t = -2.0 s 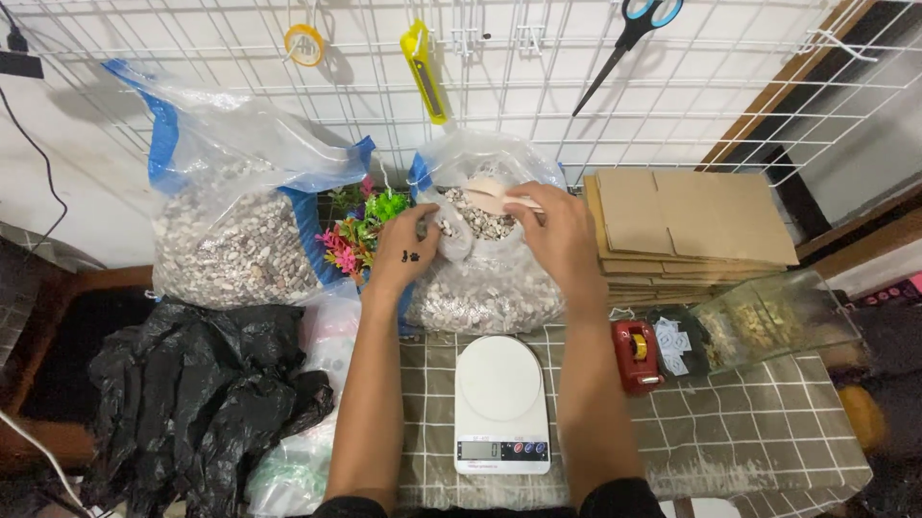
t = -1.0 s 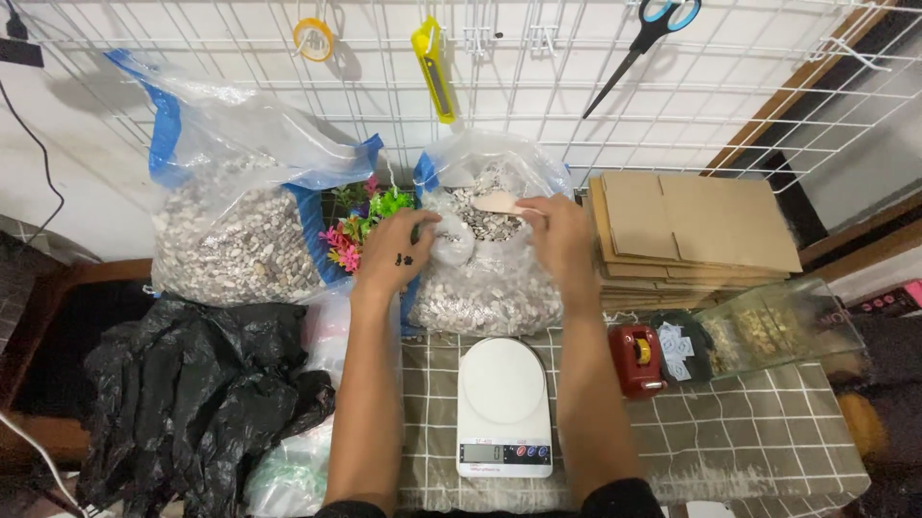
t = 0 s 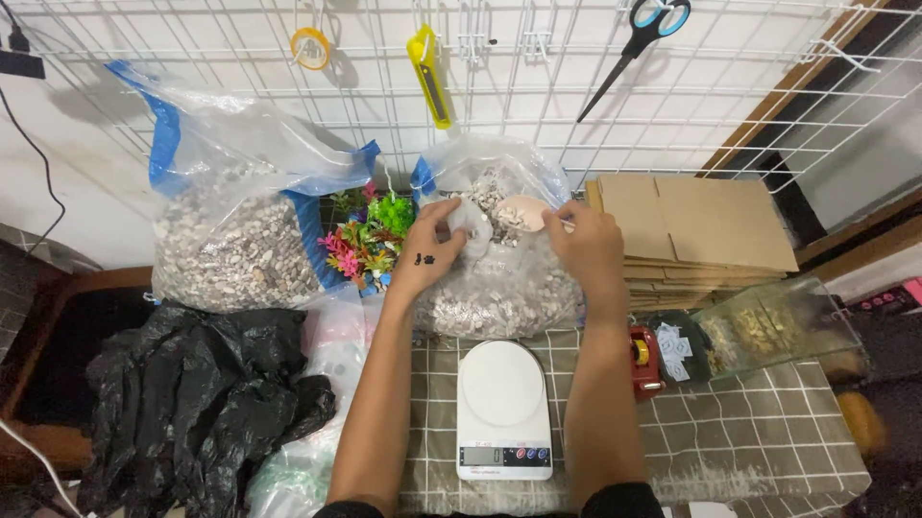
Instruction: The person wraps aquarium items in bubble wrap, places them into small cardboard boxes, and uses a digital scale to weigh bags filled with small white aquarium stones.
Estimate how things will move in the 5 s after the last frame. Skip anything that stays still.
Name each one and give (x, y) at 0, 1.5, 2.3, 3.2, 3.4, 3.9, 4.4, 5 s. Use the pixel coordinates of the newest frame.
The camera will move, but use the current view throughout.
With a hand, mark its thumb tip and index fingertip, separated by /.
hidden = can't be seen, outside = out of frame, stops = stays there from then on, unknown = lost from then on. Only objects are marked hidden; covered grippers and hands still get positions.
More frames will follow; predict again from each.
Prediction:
pale pink plastic scoop: (533, 216) (504, 203) (506, 172) (476, 169) (496, 204) (526, 224) (523, 213) (522, 225)
small clear plastic bag: (473, 232) (465, 236) (465, 230) (472, 238) (466, 248) (458, 255) (459, 260) (451, 247)
left hand: (460, 229)/(460, 200) (449, 226)/(451, 198) (449, 223)/(455, 195) (459, 217)/(452, 201) (444, 223)/(444, 227) (432, 231)/(440, 239) (445, 237)/(452, 247) (426, 225)/(438, 228)
right hand: (544, 212)/(557, 219) (516, 216)/(508, 204) (525, 208)/(506, 202) (483, 219)/(483, 212) (503, 226)/(500, 228) (527, 229)/(536, 216) (537, 196)/(540, 202) (535, 203)/(528, 212)

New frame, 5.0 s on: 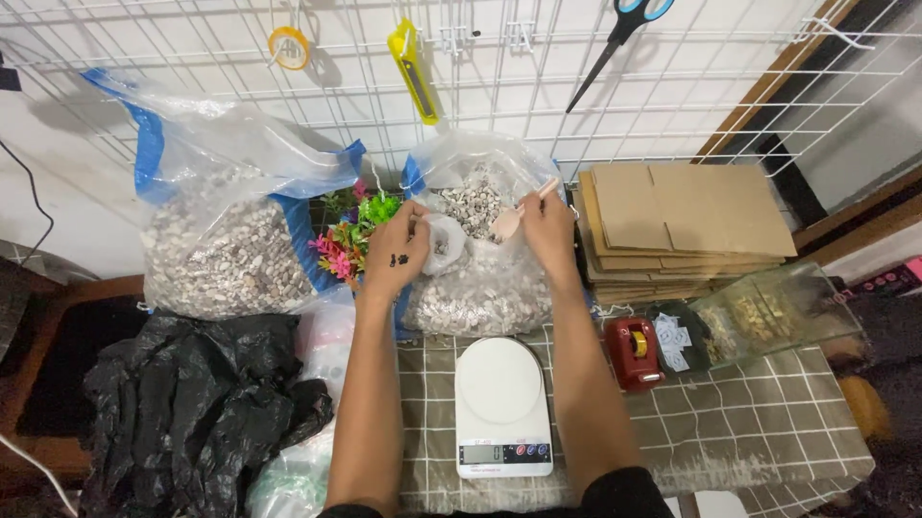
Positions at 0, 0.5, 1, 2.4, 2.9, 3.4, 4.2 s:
pale pink plastic scoop: (516, 219) (524, 200) (533, 193) (484, 204) (495, 216) (528, 192) (498, 204)
small clear plastic bag: (444, 245) (473, 242) (471, 241) (466, 253) (461, 254) (465, 244) (471, 247)
left hand: (416, 223)/(430, 226) (453, 221)/(466, 219) (448, 216)/(455, 216) (452, 231)/(449, 224) (438, 231)/(445, 234) (445, 221)/(452, 218) (445, 223)/(452, 222)
right hand: (528, 196)/(521, 205) (546, 189)/(536, 190) (564, 175)/(555, 177) (514, 190)/(513, 184) (518, 192)/(522, 192) (559, 181)/(570, 176) (522, 180)/(521, 172)

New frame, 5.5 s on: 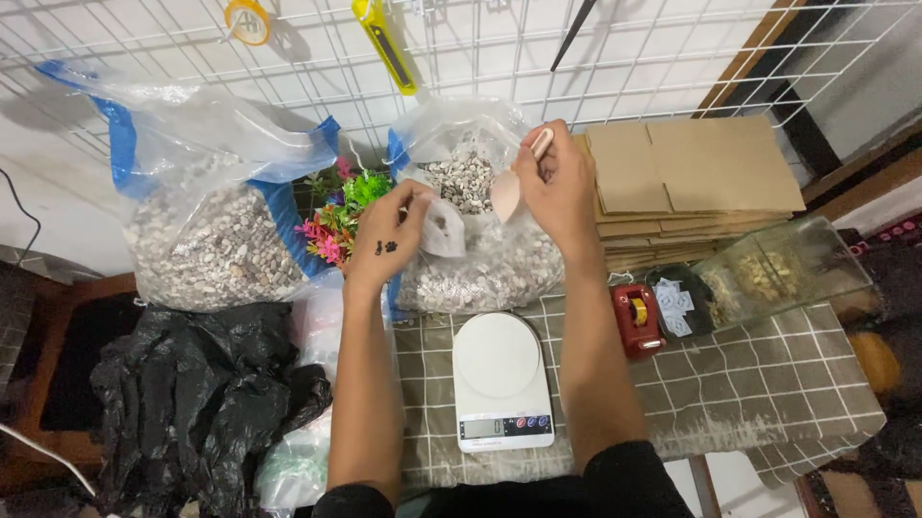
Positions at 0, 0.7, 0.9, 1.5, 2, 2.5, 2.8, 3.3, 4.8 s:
pale pink plastic scoop: (510, 189) (488, 178) (470, 177) (477, 190) (502, 184) (531, 158) (509, 166) (463, 181) (488, 175)
small clear plastic bag: (442, 230) (392, 232) (415, 242) (407, 235) (439, 225) (448, 227) (446, 215) (451, 228) (478, 226)
left hand: (423, 192)/(437, 201) (374, 193)/(395, 199) (415, 216)/(430, 221) (386, 201)/(410, 196) (414, 191)/(424, 194) (429, 221)/(443, 202) (431, 213)/(437, 176) (436, 212)/(441, 176) (482, 223)/(487, 216)
right hand: (527, 149)/(529, 147) (513, 146)/(511, 140) (498, 154)/(500, 150) (507, 166)/(506, 160) (530, 156)/(536, 151) (572, 136)/(576, 139) (553, 127)/(560, 129) (476, 157)/(480, 155) (502, 150)/(507, 149)

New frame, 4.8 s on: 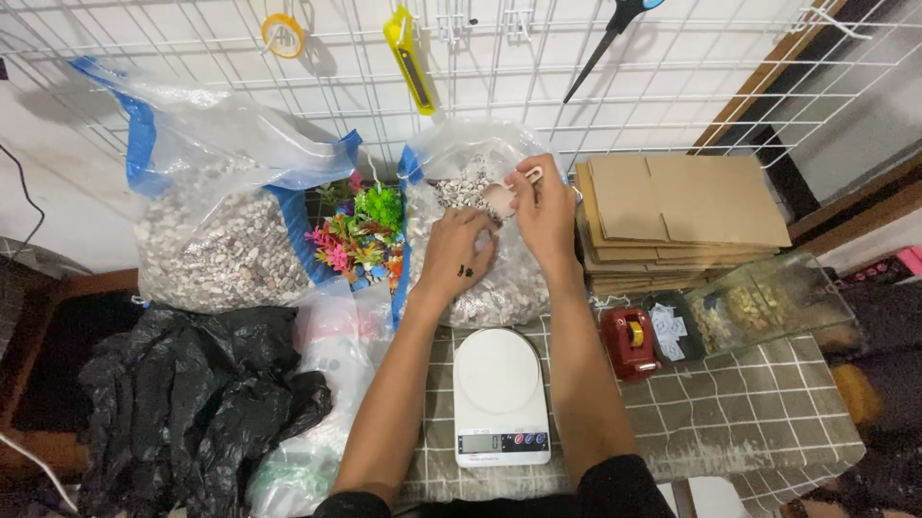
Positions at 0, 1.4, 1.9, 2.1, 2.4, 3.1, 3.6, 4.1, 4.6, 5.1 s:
pale pink plastic scoop: (501, 196) (484, 187) (491, 190) (488, 225) (483, 214) (488, 216) (518, 204) (511, 205) (539, 185) (524, 192)
small clear plastic bag: (487, 245) (476, 254) (460, 263) (462, 261) (464, 259) (463, 264) (462, 262) (440, 237) (464, 240) (470, 242)
left hand: (491, 242)/(495, 235) (492, 230)/(496, 225) (471, 231)/(486, 218) (472, 234)/(486, 220) (469, 236)/(483, 220) (456, 259)/(468, 260) (458, 256)/(472, 248) (420, 195)/(437, 173) (459, 217)/(456, 197) (455, 204)/(457, 224)
right hand: (516, 173)/(520, 173) (472, 206)/(480, 198) (487, 164)/(494, 148) (486, 190)/(489, 196) (482, 198)/(482, 197) (506, 189)/(515, 193) (548, 177)/(551, 166) (549, 190)/(559, 172) (585, 171)/(595, 157) (575, 170)/(591, 143)

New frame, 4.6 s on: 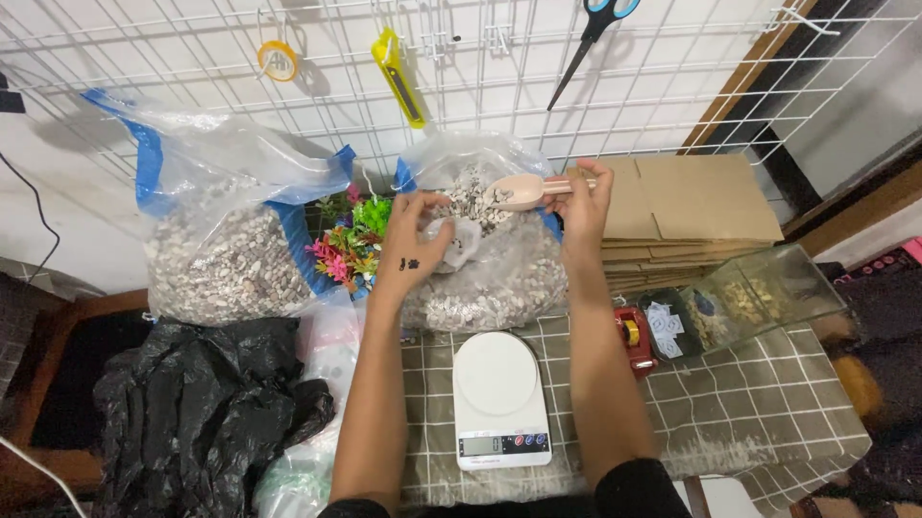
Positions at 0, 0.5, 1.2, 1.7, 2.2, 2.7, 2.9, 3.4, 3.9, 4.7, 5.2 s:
pale pink plastic scoop: (530, 190) (513, 196) (461, 212) (512, 199) (515, 201) (532, 183) (496, 199) (465, 203) (500, 202) (483, 198) (455, 221)
small clear plastic bag: (457, 245) (463, 247) (460, 250) (446, 243) (453, 246) (458, 245) (456, 249) (443, 250) (444, 253) (434, 258) (436, 258)
left hand: (451, 223)/(448, 204) (447, 211)/(450, 230) (431, 205)/(441, 216) (409, 212)/(416, 223) (426, 220)/(446, 216) (439, 215)/(452, 202) (434, 215)/(452, 203) (409, 222)/(423, 231) (429, 233)/(430, 231) (418, 248)/(413, 234) (422, 255)/(421, 231)
right hand: (574, 176)/(584, 161) (560, 174)/(574, 147) (475, 212)/(455, 194) (535, 181)/(531, 156) (558, 185)/(565, 167) (582, 164)/(590, 144) (541, 169)/(534, 160) (495, 186)/(485, 184) (537, 181)/(533, 167) (498, 194)/(495, 160) (470, 203)/(466, 184)

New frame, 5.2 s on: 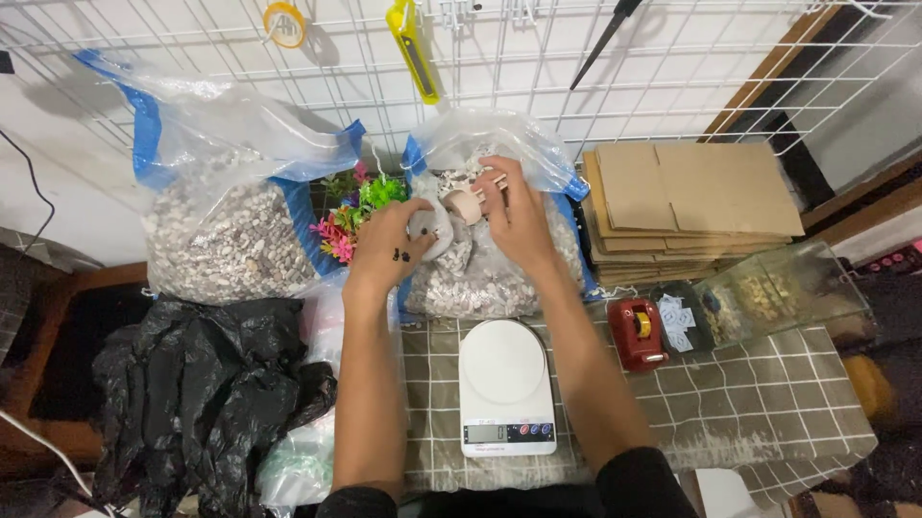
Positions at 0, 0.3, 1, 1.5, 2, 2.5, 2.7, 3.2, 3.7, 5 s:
pale pink plastic scoop: (468, 201) (474, 196) (489, 180) (531, 184) (526, 188) (541, 173) (515, 184) (501, 192) (524, 188) (531, 182)
small clear plastic bag: (447, 240) (444, 241) (447, 239) (457, 235) (467, 231) (476, 231) (474, 235) (473, 237) (470, 229) (469, 242)
left hand: (432, 237)/(431, 211) (426, 244)/(431, 217) (424, 235)/(437, 204) (438, 234)/(454, 200) (447, 221)/(458, 195) (460, 201)/(470, 193) (449, 200)/(463, 190) (445, 205)/(462, 190) (442, 213)/(463, 195) (462, 213)/(474, 188)
right hand: (485, 183)/(481, 163) (504, 173)/(506, 149) (511, 175)/(512, 142) (552, 157)/(558, 148) (566, 167)/(569, 162) (593, 146)/(596, 141) (562, 149)/(563, 142) (527, 163)/(530, 154) (542, 160)/(544, 153) (576, 145)/(574, 141)

